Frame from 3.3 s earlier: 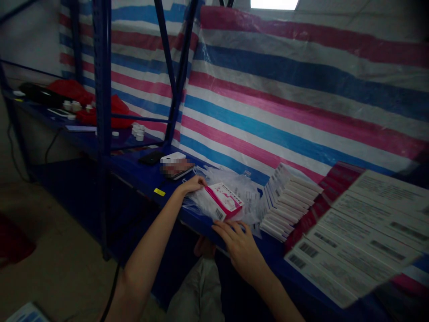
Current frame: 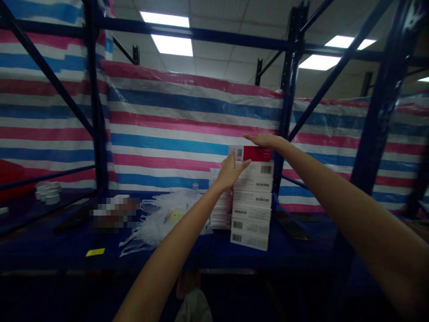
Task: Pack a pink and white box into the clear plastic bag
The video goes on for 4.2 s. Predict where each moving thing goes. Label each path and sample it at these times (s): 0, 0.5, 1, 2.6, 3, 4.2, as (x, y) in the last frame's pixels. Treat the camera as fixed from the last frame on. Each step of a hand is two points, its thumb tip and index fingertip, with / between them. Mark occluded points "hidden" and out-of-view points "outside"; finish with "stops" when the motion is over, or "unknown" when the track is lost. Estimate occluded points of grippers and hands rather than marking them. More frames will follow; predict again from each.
left hand: (250, 160)/(240, 150) (243, 157)/(246, 155) (239, 157)/(243, 153) (245, 158)/(245, 150) (240, 156)/(235, 149) (189, 236)/(188, 220)

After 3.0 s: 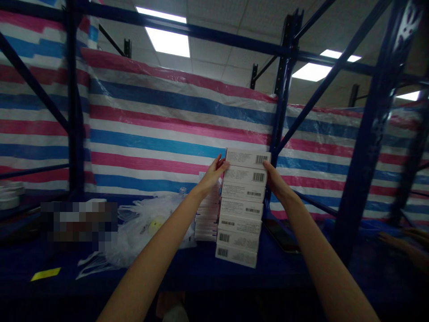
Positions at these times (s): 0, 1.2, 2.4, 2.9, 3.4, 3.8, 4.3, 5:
left hand: (229, 161)/(225, 152) (165, 254)/(167, 233) (141, 221)/(143, 208) (121, 201)/(119, 198) (143, 227)/(140, 229) (135, 212)/(134, 216) (127, 215)/(134, 212) (110, 237)/(125, 224)

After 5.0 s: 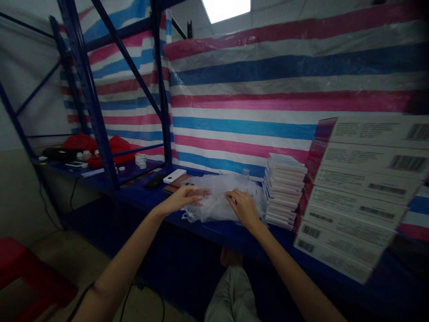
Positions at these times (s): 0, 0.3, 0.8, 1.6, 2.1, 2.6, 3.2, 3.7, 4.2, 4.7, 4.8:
clear plastic bags with smiley print: (220, 198) (222, 198) (222, 199) (227, 192) (226, 197) (222, 196) (227, 196) (227, 197) (222, 197) stops
left hand: (203, 198)/(209, 191) (188, 192)/(192, 190) (192, 202)/(192, 206) (196, 174)/(200, 159) (194, 198)/(200, 195) (191, 208)/(198, 200) (210, 177)/(206, 165) (220, 177)/(225, 175) (213, 171)/(219, 166) (226, 193)/(225, 190) (224, 189)/(223, 188)
right hand: (230, 198)/(225, 193) (247, 196)/(242, 193) (250, 205)/(244, 199) (257, 183)/(259, 171) (258, 212)/(252, 196) (236, 195)/(240, 184) (230, 203)/(236, 190) (230, 204)/(234, 191) (229, 205)/(233, 194) stops

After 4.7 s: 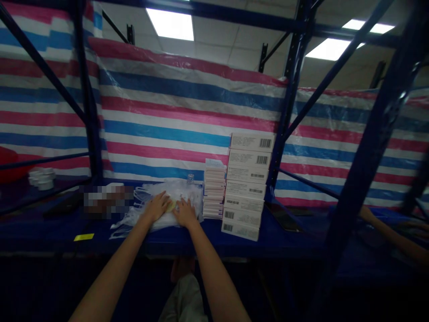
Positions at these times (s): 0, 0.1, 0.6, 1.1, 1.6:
right hand: (171, 212)/(175, 203) (171, 210)/(175, 203) (184, 201)/(181, 200) (200, 219)/(190, 210) (272, 216)/(286, 210)

